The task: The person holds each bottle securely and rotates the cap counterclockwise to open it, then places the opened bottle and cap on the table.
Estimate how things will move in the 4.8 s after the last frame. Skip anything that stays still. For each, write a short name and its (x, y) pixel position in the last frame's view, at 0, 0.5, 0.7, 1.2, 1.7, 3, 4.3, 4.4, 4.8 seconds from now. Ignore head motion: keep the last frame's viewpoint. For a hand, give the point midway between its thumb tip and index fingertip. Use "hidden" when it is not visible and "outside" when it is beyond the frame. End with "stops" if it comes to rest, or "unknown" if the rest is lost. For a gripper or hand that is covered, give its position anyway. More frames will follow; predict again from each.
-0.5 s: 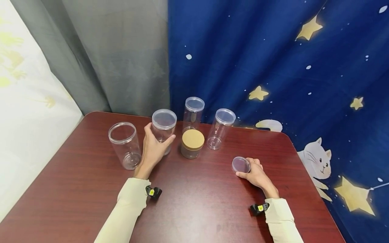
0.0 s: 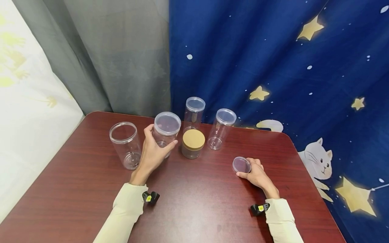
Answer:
tall clear plastic jar: (165, 136) (170, 142) (172, 144) (176, 149) (180, 153) (191, 159) (194, 163) (195, 163) (192, 165)
clear round screw lid: (167, 123) (173, 130) (175, 132) (182, 138) (187, 142) (199, 151) (204, 157) stops
left hand: (162, 133) (168, 138) (170, 140) (175, 146) (179, 149) (190, 158) (195, 163) stops

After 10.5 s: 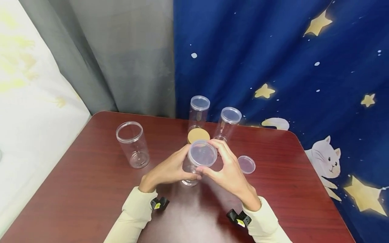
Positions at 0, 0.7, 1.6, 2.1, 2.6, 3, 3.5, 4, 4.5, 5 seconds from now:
right hand: (198, 156) (200, 156) (198, 154) (198, 154) (198, 154) (198, 153) (200, 152) (203, 149) (200, 150) (199, 151)

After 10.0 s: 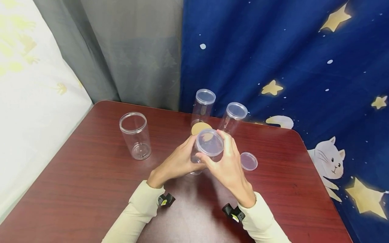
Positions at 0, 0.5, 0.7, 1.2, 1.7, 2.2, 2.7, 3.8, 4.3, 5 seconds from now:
tall clear plastic jar: (202, 154) (202, 155) (201, 154) (195, 148) (189, 142) (179, 135) (175, 130) (165, 123) (162, 123) (160, 123)
clear round screw lid: (210, 142) (210, 143) (214, 141) (225, 139) (228, 144) (232, 149) (235, 156) (231, 168) (231, 171) (229, 173)
large open clear plastic jar: (137, 136) (137, 136) (137, 136) (137, 136) (137, 136) (137, 136) (137, 136) (133, 135) (130, 135) (128, 135)
left hand: (203, 150) (203, 153) (203, 153) (196, 145) (188, 138) (177, 130) (172, 125) (161, 119) (158, 118) (155, 117)
right hand: (204, 144) (204, 143) (209, 140) (220, 138) (223, 144) (228, 148) (230, 153) (229, 168) (229, 170) (227, 174)

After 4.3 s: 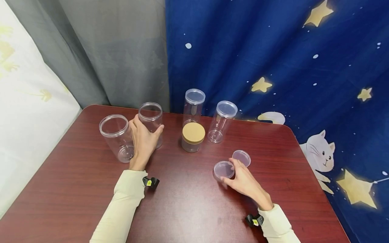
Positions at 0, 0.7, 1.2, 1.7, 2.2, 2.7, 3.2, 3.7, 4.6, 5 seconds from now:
left hand: (147, 120) (144, 119) (147, 115) (156, 121) (174, 135) (178, 139) (183, 139) (187, 138) (185, 136) (184, 137)

